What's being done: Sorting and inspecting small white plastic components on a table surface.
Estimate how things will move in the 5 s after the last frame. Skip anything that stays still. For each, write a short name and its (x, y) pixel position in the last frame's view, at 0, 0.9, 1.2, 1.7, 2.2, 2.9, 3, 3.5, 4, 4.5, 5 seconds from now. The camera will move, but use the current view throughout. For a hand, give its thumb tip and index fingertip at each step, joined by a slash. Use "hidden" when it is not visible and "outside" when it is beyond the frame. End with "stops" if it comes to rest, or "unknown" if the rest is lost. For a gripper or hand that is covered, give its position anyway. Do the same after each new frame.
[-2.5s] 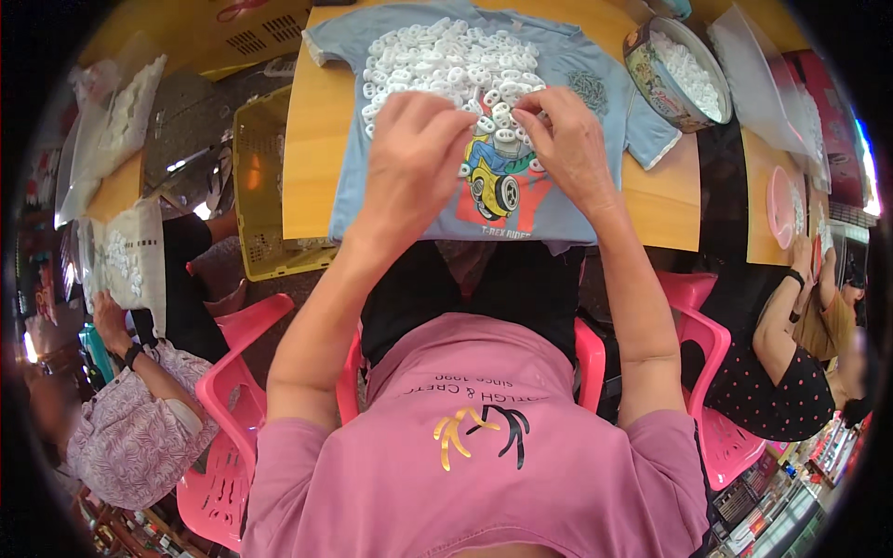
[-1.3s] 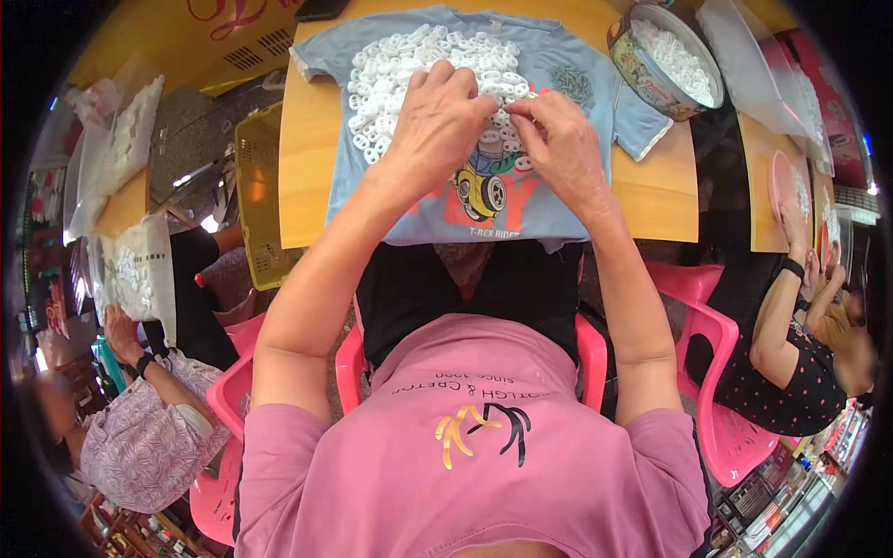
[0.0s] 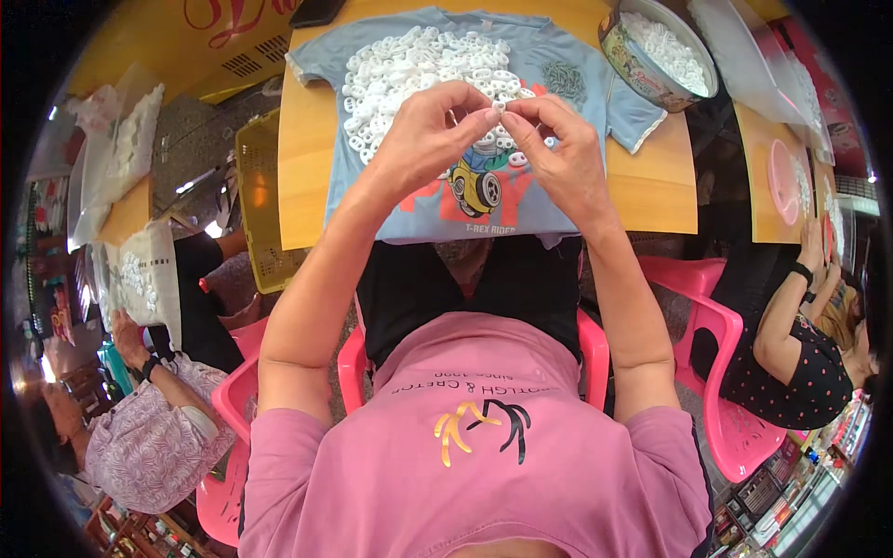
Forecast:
white two-hole plastic insert: (498, 109) (506, 199) (510, 196) (505, 200) (499, 192) (495, 168) (497, 168) (502, 174) (495, 168) (502, 220) (498, 210)
small metal spring: hidden hidden hidden hidden hidden (533, 160) (522, 171) (513, 170) (514, 188) (515, 206) hidden
left hand: (494, 118)/(485, 116) (506, 202)/(507, 193) (507, 199)/(508, 197) (501, 199)/(500, 199) (497, 196)/(496, 194) (493, 173)/(491, 174) (494, 173)/(492, 174) (499, 182)/(494, 179) (492, 176)/(490, 178) (499, 226)/(494, 220) (496, 216)/(492, 212)
right hand: (511, 120)/(510, 111) (522, 192)/(517, 175) (547, 160)/(543, 152) (566, 110)/(565, 104) (570, 119)/(573, 111) (550, 139)/(537, 128) (538, 154)/(525, 143) (525, 162)/(512, 160) (510, 169)/(505, 160) (519, 217)/(525, 206) (514, 213)/(521, 207)

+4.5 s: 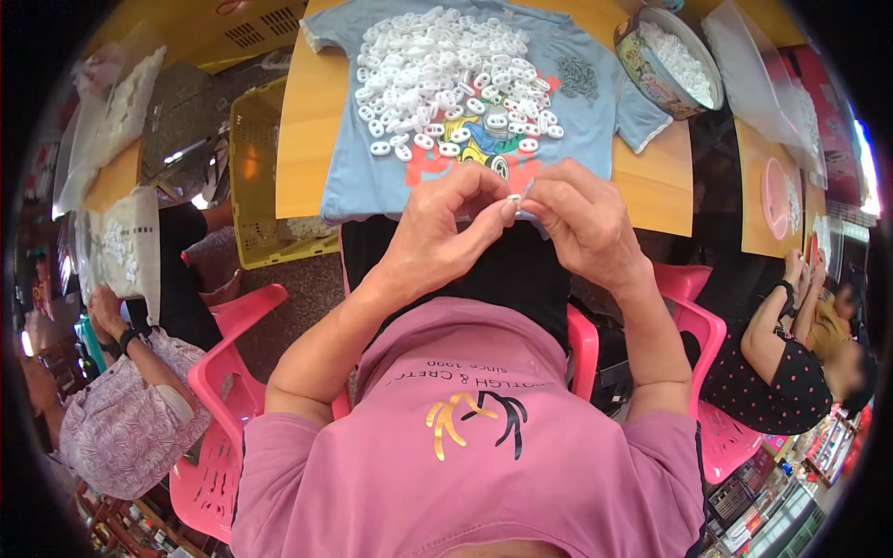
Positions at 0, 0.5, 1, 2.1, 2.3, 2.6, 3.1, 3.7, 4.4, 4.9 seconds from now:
white two-hole plastic insert: (513, 201) (508, 192) (499, 195) (477, 138) (481, 137) (483, 140) (484, 141) (485, 136) (407, 222) (271, 199)
white plastic cord-lock shell: hidden hidden hidden (501, 127) (502, 126) (503, 125) (498, 128) (492, 130) (408, 219) (271, 197)
left hand: (511, 206)/(506, 201) (505, 198)/(501, 194) (498, 201)/(496, 197) (473, 141)/(472, 145) (480, 141)/(479, 144) (482, 143)/(479, 147) (483, 143)/(479, 148) (483, 146)/(480, 146) (409, 237)/(446, 212) (284, 203)/(285, 172)
right hand: (531, 200)/(539, 189) (524, 196)/(532, 191) (508, 199)/(517, 198) (512, 135)/(500, 114) (517, 134)/(503, 113) (515, 135)/(504, 115) (509, 139)/(499, 116) (506, 141)/(494, 120) (426, 225)/(440, 144) (510, 150)/(507, 133)

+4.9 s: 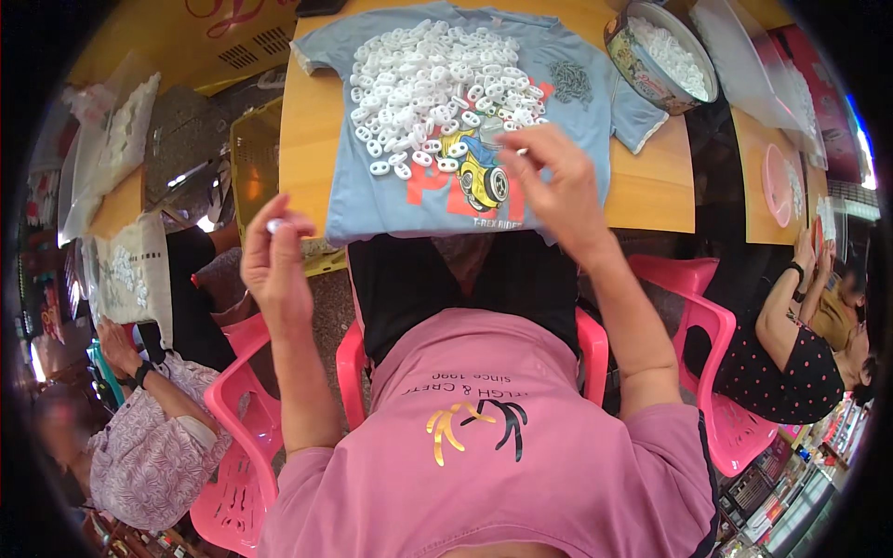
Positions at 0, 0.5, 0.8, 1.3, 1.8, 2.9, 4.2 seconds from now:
white two-hole plastic insert: hidden hidden hidden (494, 142) (502, 176) (533, 179) (489, 153)
left hand: (289, 229)/(287, 199) (256, 218)/(229, 207) (328, 189)/(313, 163) (475, 170)/(486, 143) (494, 188)/(497, 172) (523, 186)/(526, 175) (482, 155)/(481, 149)
right hand: (506, 161)/(502, 145) (537, 148)/(538, 138) (519, 138)/(522, 130) (505, 141)/(509, 142) (516, 174)/(502, 187) (542, 159)/(543, 158) (583, 107)/(583, 102)

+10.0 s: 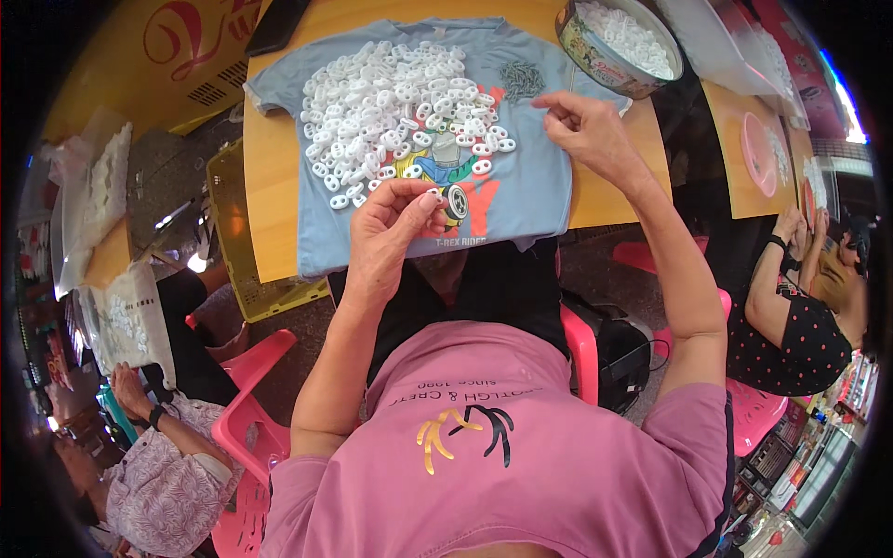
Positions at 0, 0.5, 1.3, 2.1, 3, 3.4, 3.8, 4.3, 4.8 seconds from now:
white two-hole plastic insert: (435, 193) hidden hidden (421, 169) hidden hidden hidden hidden hidden
small metal spring: hidden (542, 120) (555, 124) (549, 143) (547, 147) (546, 155) (550, 141) stops
right hand: (550, 117)/(546, 110) (550, 126)/(542, 119) (564, 124)/(550, 118) (560, 137)/(552, 140) (562, 147)/(551, 141) (558, 158)/(553, 153) (559, 147)/(552, 143) (555, 142)/(552, 142) (564, 136)/(551, 140)

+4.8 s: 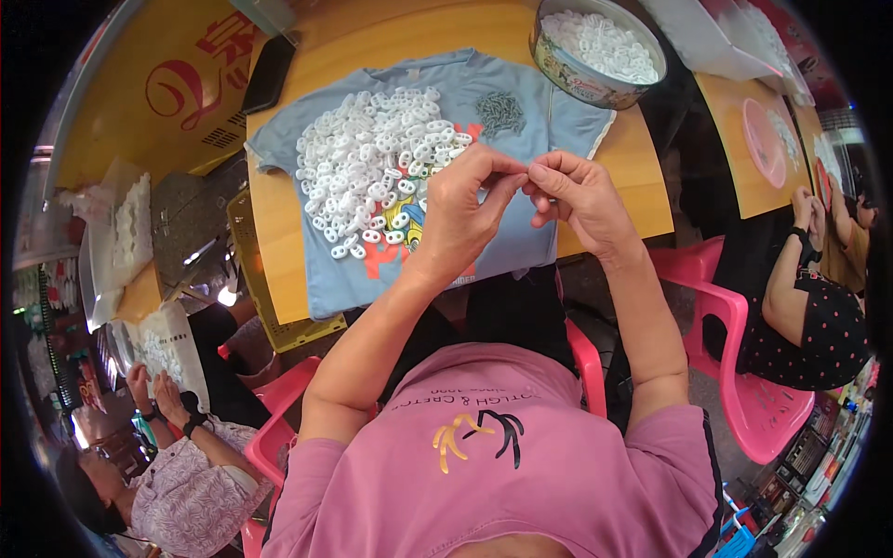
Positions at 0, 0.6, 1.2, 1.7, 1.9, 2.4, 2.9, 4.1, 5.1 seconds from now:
small metal spring: (527, 169) (521, 182) (523, 176) (523, 177) (523, 175) (525, 174) (533, 188) hidden hidden
left hand: (521, 179)/(518, 170) (519, 179)/(514, 181) (520, 175)/(516, 178) (519, 177)/(515, 178) (517, 177)/(514, 179) (518, 179)/(512, 173) (520, 195)/(521, 184) (434, 204)/(433, 188) (449, 237)/(452, 228)
right hand: (540, 167)/(529, 172) (531, 188)/(528, 179) (533, 181)/(531, 175) (537, 176)/(527, 175) (537, 176)/(527, 176) (538, 177)/(531, 174) (536, 195)/(534, 189) (523, 236)/(520, 227) (478, 219)/(468, 213)

